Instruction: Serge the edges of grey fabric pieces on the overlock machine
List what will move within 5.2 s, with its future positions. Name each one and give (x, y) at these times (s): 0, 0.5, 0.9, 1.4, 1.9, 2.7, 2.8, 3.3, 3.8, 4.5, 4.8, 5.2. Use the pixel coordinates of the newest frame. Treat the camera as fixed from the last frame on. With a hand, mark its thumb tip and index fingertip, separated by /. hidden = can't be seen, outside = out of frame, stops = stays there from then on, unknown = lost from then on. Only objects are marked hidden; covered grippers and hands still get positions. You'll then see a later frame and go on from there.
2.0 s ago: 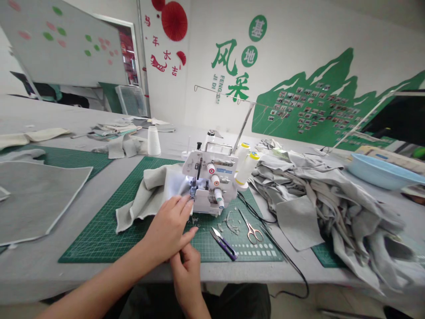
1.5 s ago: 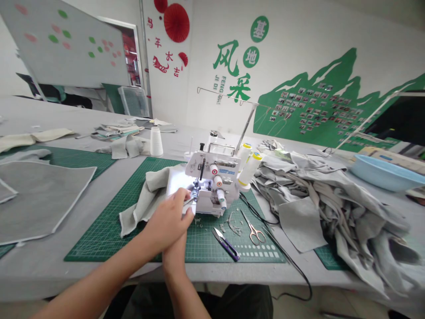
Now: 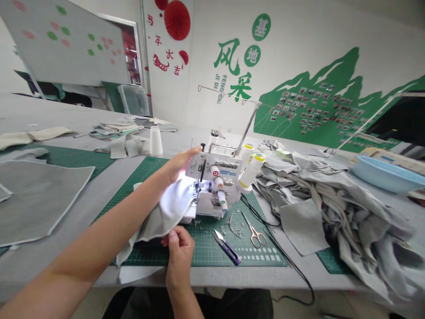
grey fabric piece: (159, 216) (146, 224) (143, 225) (147, 268) (151, 259) (151, 258) (151, 262) (150, 262) (151, 263) (144, 235) stops
left hand: (201, 148)/(203, 159) (186, 215)/(194, 204) (192, 218)/(197, 203) (193, 216)/(198, 205) (184, 193)/(185, 193) (191, 173)/(190, 169) (188, 196)/(191, 195) (181, 217)/(191, 209) (183, 218)/(192, 208) (182, 250)/(192, 224) (184, 250)/(192, 222) (181, 247)/(193, 221)
right hand: (171, 229)/(164, 238) (176, 234)/(170, 244) (181, 234)/(180, 232) (174, 249)/(171, 236) (188, 234)/(189, 209) (183, 233)/(189, 208) (182, 234)/(188, 209) (174, 252)/(169, 260) (176, 252)/(171, 263) (180, 252)/(175, 264) (178, 253)/(175, 267) (179, 254)/(175, 269)

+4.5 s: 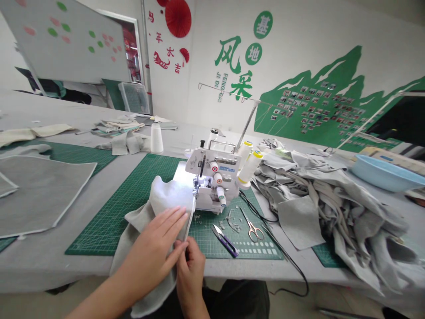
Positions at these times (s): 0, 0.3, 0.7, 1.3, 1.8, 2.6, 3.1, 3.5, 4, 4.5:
grey fabric piece: (146, 226) (146, 224) (146, 224) (146, 220) (150, 215) (151, 210) (152, 207) (153, 204) (157, 204) (157, 202)
left hand: (183, 240)/(192, 215) (184, 241)/(192, 214) (181, 238)/(193, 214) (191, 224)/(194, 204) (184, 238)/(190, 213) (192, 230)/(191, 204) (196, 221)/(192, 198) (197, 216)/(193, 194) (181, 236)/(187, 212) (186, 232)/(191, 209)

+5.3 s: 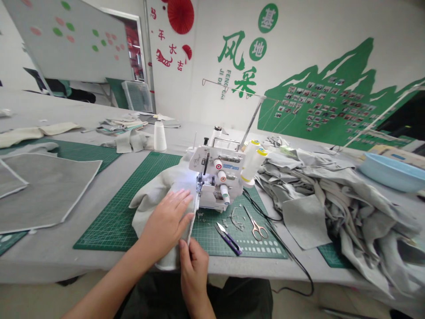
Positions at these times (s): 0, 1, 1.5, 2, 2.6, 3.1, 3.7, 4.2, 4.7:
grey fabric piece: (159, 195) (160, 192) (166, 197) (165, 192) (164, 189) (166, 189) (166, 186) stops
left hand: (191, 213)/(194, 197) (196, 201)/(195, 188) (185, 238)/(195, 214) (180, 223)/(194, 204) (184, 214)/(195, 198) (174, 229)/(196, 211) (179, 221)/(195, 201) (180, 219)/(197, 202) (183, 215)/(198, 199)
right hand: (183, 242)/(181, 259) (182, 241)/(179, 260) (183, 236)/(179, 252) (183, 229)/(179, 250) (184, 223)/(178, 241) (184, 219)/(179, 233) (221, 237)/(221, 230) (222, 236)/(225, 232) (223, 236)/(225, 234)

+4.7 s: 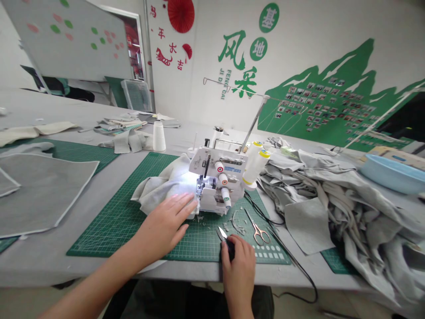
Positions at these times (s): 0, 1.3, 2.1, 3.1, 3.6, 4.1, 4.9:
grey fabric piece: (165, 186) (160, 179) (160, 177) (155, 180) (156, 181) (155, 182) (151, 185)
purple-handled thread snips: (228, 244) (232, 246) (232, 247) (215, 237) (212, 232) (199, 198) (216, 216)
left hand: (183, 220)/(199, 203) (181, 211)/(195, 196) (193, 212)/(197, 190) (194, 178)/(194, 171) (188, 184)/(188, 187) (188, 186)/(190, 186) (181, 184)/(177, 187)
right hand: (224, 242)/(227, 239) (225, 243)/(228, 237) (225, 244)/(230, 236) (210, 236)/(211, 226) (207, 229)/(208, 220) (201, 197)/(199, 193) (216, 214)/(219, 205)

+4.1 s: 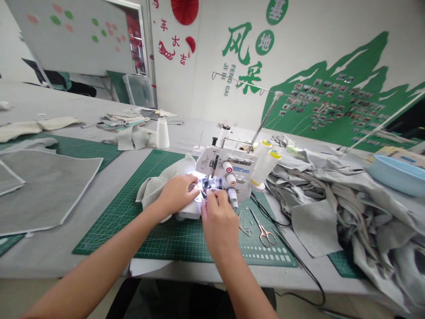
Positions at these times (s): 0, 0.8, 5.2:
grey fabric piece: (161, 182) (157, 184) outside
purple-handled thread snips: (208, 200) (227, 221) hidden
left hand: (195, 187)/(197, 186) (189, 184)/(184, 187) unknown
right hand: (209, 199)/(207, 194) (226, 217)/(228, 208) (263, 251)/(256, 258)

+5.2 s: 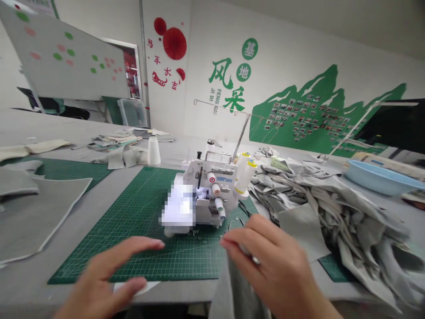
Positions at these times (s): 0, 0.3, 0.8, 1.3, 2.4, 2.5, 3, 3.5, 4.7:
grey fabric piece: (238, 288) (199, 274) (198, 263) (153, 293) (170, 298) (171, 298) (174, 292) (174, 294) (176, 304)
right hand: (230, 242)/(224, 248) (207, 226)/(209, 231) (241, 208)/(241, 210) (236, 316)/(225, 278) (174, 268)/(176, 264) (176, 267)/(177, 271) (190, 248)/(188, 275) (202, 243)/(182, 247) (197, 268)/(194, 288)

